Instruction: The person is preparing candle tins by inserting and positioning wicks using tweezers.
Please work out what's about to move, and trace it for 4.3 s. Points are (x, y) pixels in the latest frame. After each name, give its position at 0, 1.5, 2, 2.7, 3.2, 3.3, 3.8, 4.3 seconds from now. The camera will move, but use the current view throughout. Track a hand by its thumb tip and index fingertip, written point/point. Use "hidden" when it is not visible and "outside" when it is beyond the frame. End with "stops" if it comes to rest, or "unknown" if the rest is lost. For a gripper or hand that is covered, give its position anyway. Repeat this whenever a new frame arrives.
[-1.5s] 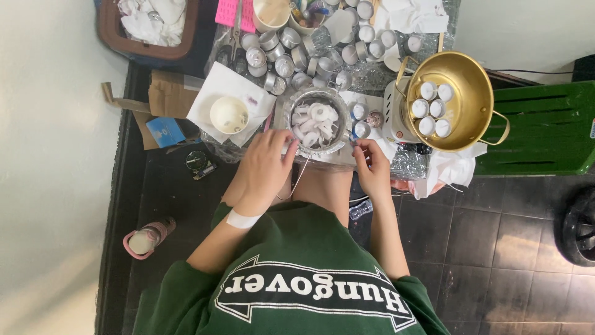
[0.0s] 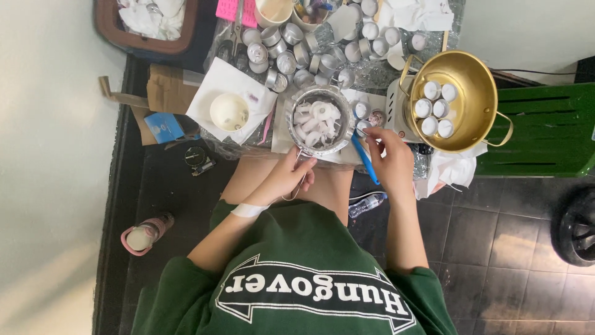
small steel melting pot with wire handle: (319, 120) (324, 134) (324, 134) (324, 132) (325, 132) (322, 130) (323, 131) (322, 126)
left hand: (314, 162)/(313, 151) (316, 171)/(309, 177) (315, 171)/(309, 175) (316, 170)/(311, 174) (317, 170)/(309, 178) (316, 169)/(309, 176) stops
right hand: (368, 137)/(368, 131) (335, 161)/(333, 158) (331, 160)/(328, 156) (332, 160)/(332, 156) (335, 160)/(328, 153) (334, 162)/(326, 154) (333, 157)/(328, 156) (344, 158)/(344, 153)

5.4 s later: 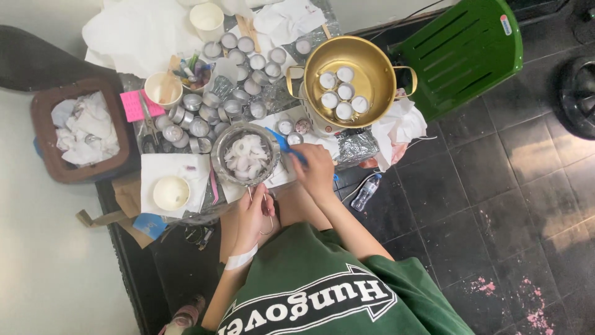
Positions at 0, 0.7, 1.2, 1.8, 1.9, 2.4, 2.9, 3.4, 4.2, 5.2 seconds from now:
blue silicone spatula: (288, 148) (300, 157) (300, 157) (300, 157) (300, 157) (300, 157) (300, 157) (292, 154) (297, 156) (297, 156)
metal tweezers: (283, 162) (283, 162) (283, 162) (283, 162) (283, 162) (283, 162) (283, 162) (283, 162) (284, 164) (388, 143)
left hand: (260, 186)/(266, 194) (262, 186)/(268, 195) (261, 187)/(267, 195) (261, 188)/(267, 195) (261, 187)/(267, 195) (260, 188)/(265, 197) (255, 194)/(260, 204) (251, 195)/(258, 203) (259, 192)/(269, 199) (258, 193)/(268, 202)
right hand: (293, 154)/(295, 147) (353, 136)/(366, 133) (366, 137)/(376, 137) (359, 136)/(364, 130) (359, 135)/(364, 130) (360, 136)/(365, 130) (355, 154)/(357, 163) (301, 168)/(303, 164) (282, 174)/(285, 164) (368, 144)/(374, 135)

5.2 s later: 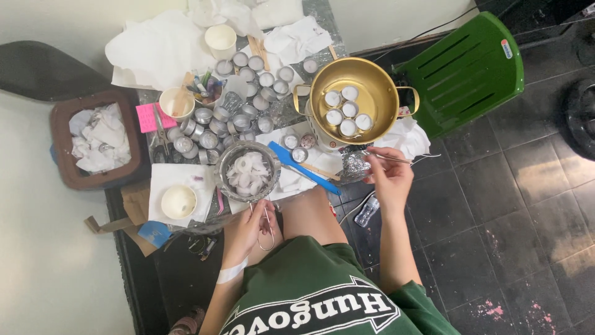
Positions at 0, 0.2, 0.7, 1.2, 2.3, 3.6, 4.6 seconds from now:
metal tweezers: (390, 157) (424, 153) (379, 105) (362, 106) (363, 104) (295, 175) (274, 162)
aluminium tealight tin: (350, 109) (350, 109) (350, 109) (350, 109) (351, 108) (284, 181) (253, 168)
right hand: (371, 158)/(377, 149) (415, 147)/(419, 143) (372, 109)/(380, 102) (352, 114)/(358, 107) (356, 109)/(363, 105) (289, 186)/(290, 180) (275, 161)/(274, 163)

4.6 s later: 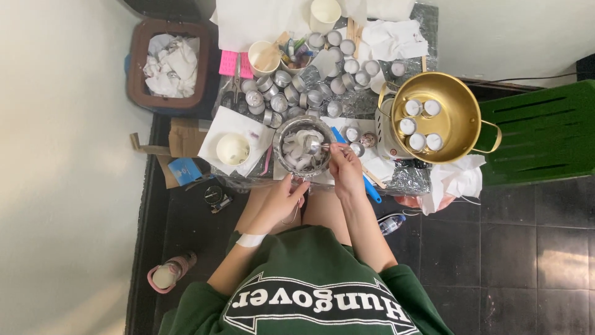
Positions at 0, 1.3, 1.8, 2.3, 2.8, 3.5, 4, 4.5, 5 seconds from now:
metal tweezers: (333, 146) (343, 145) (341, 147) (363, 124) (369, 136) (340, 159) (349, 160) (353, 158) (341, 162)
aluminium tealight tin: (313, 144) (325, 140) (323, 141) (349, 117) stops
left hand: (307, 185)/(303, 186) (307, 186)/(300, 188) (308, 186)/(302, 187) (308, 186)/(302, 188) (308, 186)/(295, 186) (315, 163)/(314, 159) (302, 156)/(299, 153) (302, 157)/(304, 152) (329, 172)/(327, 157)
right hand: (335, 146)/(333, 147) (350, 142)/(344, 145) (348, 143)/(343, 146) (355, 120)/(362, 123) (358, 134)/(365, 133) (335, 160)/(341, 158) (340, 160)/(345, 158) (359, 154)/(353, 159) (351, 159)/(346, 160)

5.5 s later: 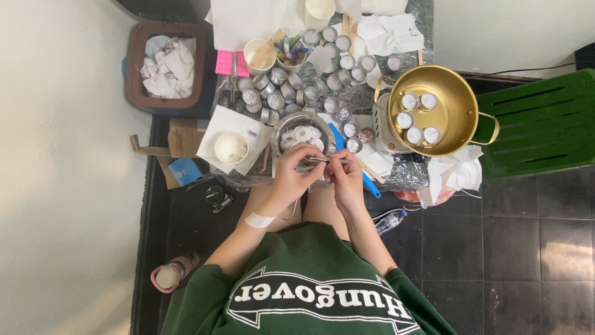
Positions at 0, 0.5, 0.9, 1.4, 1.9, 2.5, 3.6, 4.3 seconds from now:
metal tweezers: (326, 160) (323, 163) (325, 163) (314, 157) (315, 162) (318, 163) (322, 148) (315, 150)
left hand: (322, 164)/(319, 155) (322, 169)/(318, 162) (322, 167)/(316, 160) (310, 160)/(308, 153) (310, 162)/(311, 157) (309, 162)/(309, 157) (303, 153)/(307, 150) (309, 156)/(311, 148)
right hand: (335, 158)/(333, 160) (336, 159)/(327, 162) (334, 159)/(332, 160) (321, 164)/(322, 155) (321, 167)/(326, 163) (321, 169)/(326, 166) (333, 154)/(322, 158) (318, 161)/(320, 166)

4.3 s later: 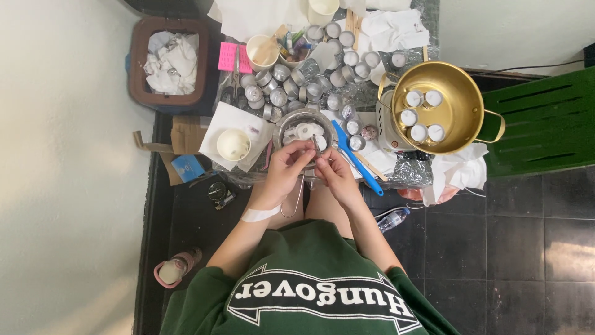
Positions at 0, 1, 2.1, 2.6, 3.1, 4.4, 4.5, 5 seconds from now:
metal tweezers: (317, 148) (313, 152) (319, 153) (317, 155) (317, 154) (316, 153) (316, 153) (352, 159)
left hand: (311, 154)/(313, 146) (312, 154)/(308, 152) (312, 152)/(312, 147) (312, 153)/(311, 149) (309, 150)/(308, 145) (306, 141)/(307, 136) (306, 141)/(307, 137) (298, 168)/(292, 157)
right hand: (321, 159)/(323, 164) (319, 160)/(320, 167) (325, 158)/(326, 156) (323, 160)/(324, 159) (325, 160)/(319, 166) (322, 162)/(317, 167) (324, 163)/(318, 165) (361, 170)/(359, 159)

